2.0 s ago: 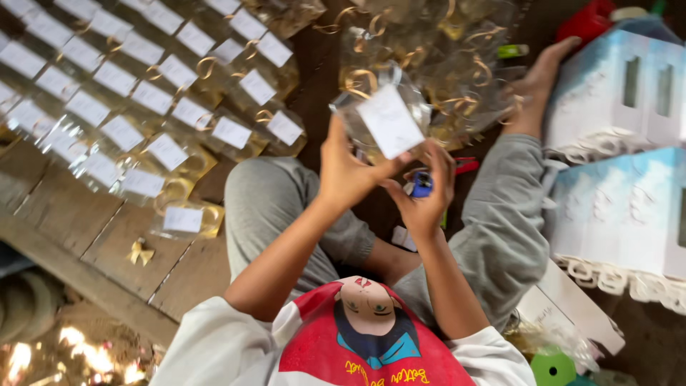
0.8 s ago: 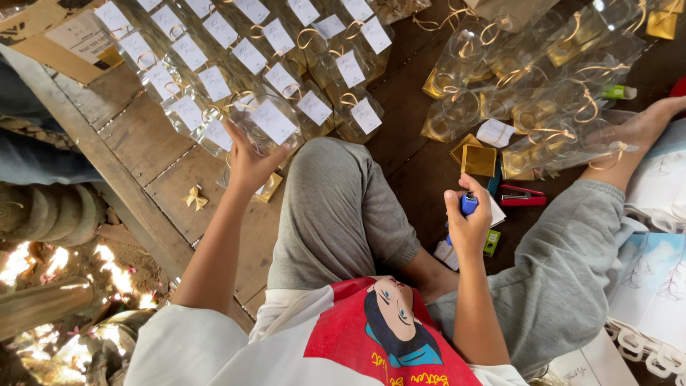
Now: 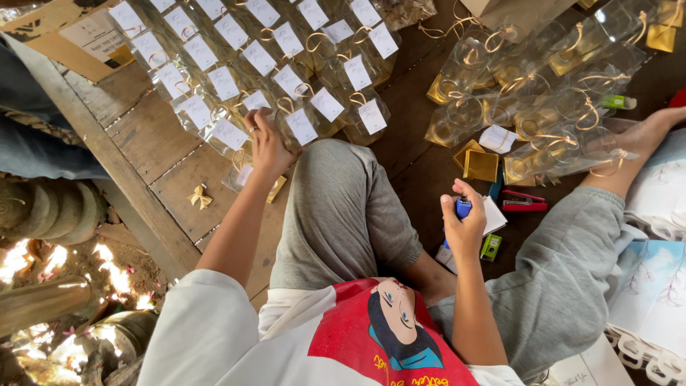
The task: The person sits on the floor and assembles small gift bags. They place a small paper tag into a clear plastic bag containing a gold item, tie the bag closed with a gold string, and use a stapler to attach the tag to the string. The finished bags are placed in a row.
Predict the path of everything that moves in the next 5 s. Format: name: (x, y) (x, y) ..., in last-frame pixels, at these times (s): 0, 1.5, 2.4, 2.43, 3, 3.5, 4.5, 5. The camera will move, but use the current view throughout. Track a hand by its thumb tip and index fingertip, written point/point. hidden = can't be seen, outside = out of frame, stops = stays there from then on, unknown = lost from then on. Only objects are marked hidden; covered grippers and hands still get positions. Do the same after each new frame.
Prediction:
clear gift bag with white tag: (295, 130) (284, 146) stops
blue stapler: (462, 208) (446, 186) (501, 192) (500, 198) (475, 247) (473, 235) (491, 250) (499, 249)
clear gift bag with gold string: hidden (453, 161) (449, 175) (450, 178) (443, 192) (447, 191) (463, 218) (467, 221)
left hand: (304, 154)/(268, 114) (410, 162)/(410, 156) (437, 133)/(432, 136) (440, 135)/(436, 138) (460, 150)/(453, 152) (435, 179)/(426, 183) (454, 206)/(437, 205) (459, 202)/(451, 204)
right hand: (447, 195)/(458, 183) (446, 189)/(444, 168) (484, 179)/(482, 170) (482, 185)/(480, 176) (477, 205)/(469, 221) (472, 189)/(465, 199) (478, 215)/(477, 224) (495, 206)/(486, 218)

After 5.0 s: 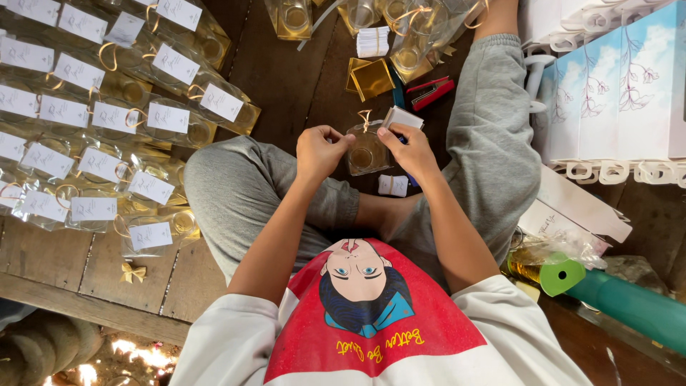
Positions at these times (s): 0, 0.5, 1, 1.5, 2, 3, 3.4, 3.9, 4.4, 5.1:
blue stapler: (407, 161) (417, 175) (415, 182) (417, 185) (416, 178) (437, 171) (429, 167) (438, 170) (430, 147) (400, 119)
left hand: (349, 136)/(346, 142) (344, 141)/(336, 147) (346, 148)/(343, 157) (351, 152)/(345, 164) (352, 157)/(351, 155) (359, 165)/(349, 177) (360, 163)/(360, 170) (357, 165)/(360, 169) (348, 103)/(345, 110) (357, 129)/(359, 126)
right hand: (381, 122)/(381, 138) (389, 135)/(388, 155) (381, 153)/(387, 166) (382, 155)/(388, 166) (375, 171)/(375, 173) (380, 160)/(385, 170) (371, 166)/(372, 167) (384, 165)/(384, 168) (397, 103)/(396, 115) (375, 127)/(378, 123)

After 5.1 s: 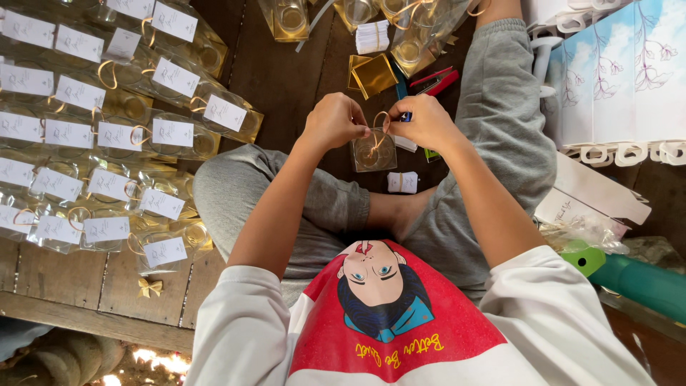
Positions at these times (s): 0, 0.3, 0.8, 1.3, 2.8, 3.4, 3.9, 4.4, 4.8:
blue stapler: (407, 118) (397, 122) (431, 169) (428, 166) (418, 158) (409, 154) stops
left hand: (365, 131)/(366, 128) (363, 131)/(365, 129) (363, 145)/(360, 130) (369, 147)/(366, 142) (366, 143)/(370, 142) (364, 153)/(365, 149) stops
right hand: (383, 128)/(385, 123) (375, 127)/(375, 125) (404, 128)/(403, 129) (393, 117)/(393, 131) (381, 147)/(381, 150) (382, 149)/(381, 150) (383, 149)/(384, 147) stops

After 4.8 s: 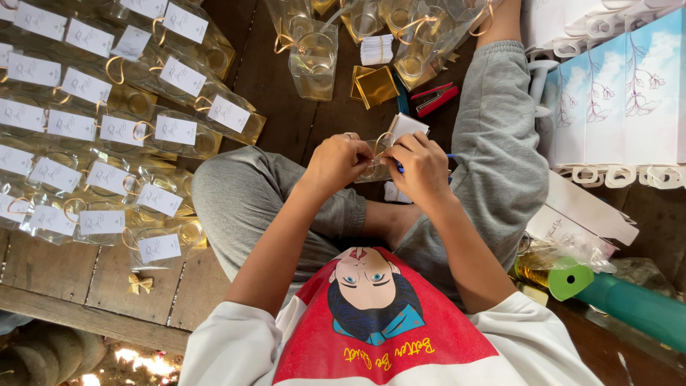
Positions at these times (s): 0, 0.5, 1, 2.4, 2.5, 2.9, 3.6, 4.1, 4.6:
blue stapler: (408, 166) (410, 172) (433, 196) (382, 147) (379, 147) (379, 142) (370, 155) (360, 156) (362, 154)
clear gift bag with gold string: (373, 162) (376, 162) (376, 161) (366, 160) (364, 161) (363, 159) (350, 159) (341, 166) (345, 166)
left hand: (367, 162)/(369, 159) (370, 162)/(367, 158) (371, 162)/(367, 158) (367, 161)/(364, 159) (366, 160)/(362, 159) (365, 159)/(363, 157) (354, 162)/(350, 159) (354, 180)/(350, 146) (364, 175)/(360, 151)
right hand: (388, 158)/(389, 157) (387, 168)/(400, 146) (413, 202)/(442, 186) (408, 132)/(375, 143) (402, 130)/(370, 142) (399, 122)/(371, 140) (395, 134)/(363, 143) (382, 144)/(354, 152) (383, 139)/(361, 153)

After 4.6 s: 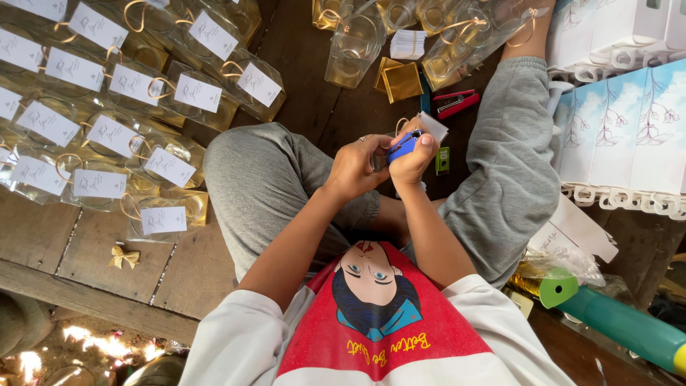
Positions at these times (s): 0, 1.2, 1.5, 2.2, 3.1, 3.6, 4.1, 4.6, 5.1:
blue stapler: (404, 146) (422, 197) (443, 192) (445, 203) (464, 189) (469, 189) (475, 207) (468, 216) (483, 194)
clear gift bag with gold string: (381, 157) (400, 145) stops
bundle of white paper tags: hidden (376, 176) (381, 182) (379, 175) (388, 172) (392, 171) (387, 187) (402, 177) (388, 173)
left hand: (394, 168)/(394, 144) (385, 145)/(389, 146) (395, 162)/(406, 140) (405, 163)/(406, 140) (424, 171)/(413, 156) (432, 172)/(417, 155) (439, 185)/(427, 179) (446, 184)/(424, 145) (432, 171)/(402, 151)
right hand: (431, 134)/(400, 145) (402, 188)/(402, 179) (411, 193)/(421, 183) (431, 179)/(437, 184) (436, 176)/(441, 177) (448, 172)/(448, 176) (448, 187)/(460, 189) (470, 175)/(465, 187) (464, 177)/(477, 157)

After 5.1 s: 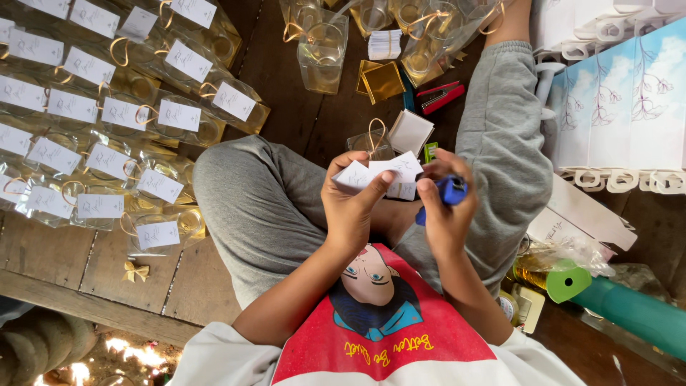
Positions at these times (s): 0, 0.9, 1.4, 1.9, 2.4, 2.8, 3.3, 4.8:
blue stapler: (446, 193) (430, 193) (437, 188) (445, 182) (442, 184) (416, 231) (397, 225) (388, 205)
bundle of white paper tags: (379, 176) (368, 163) (397, 172) (395, 185) (386, 186) (371, 194) (362, 204) (363, 203)
left hand: (391, 174)/(363, 156) (364, 160)/(351, 143) (409, 180)/(399, 157) (411, 201)/(394, 159) (372, 177)/(374, 153) (385, 193)/(377, 169) (372, 194)/(381, 166) (375, 180)/(380, 157)
right hand: (422, 177)/(438, 156) (425, 154)/(427, 154) (431, 157)/(439, 154) (415, 186)/(422, 150) (419, 173)/(422, 170) (398, 207)/(398, 210) (387, 197)/(387, 207) (373, 198)/(362, 168)

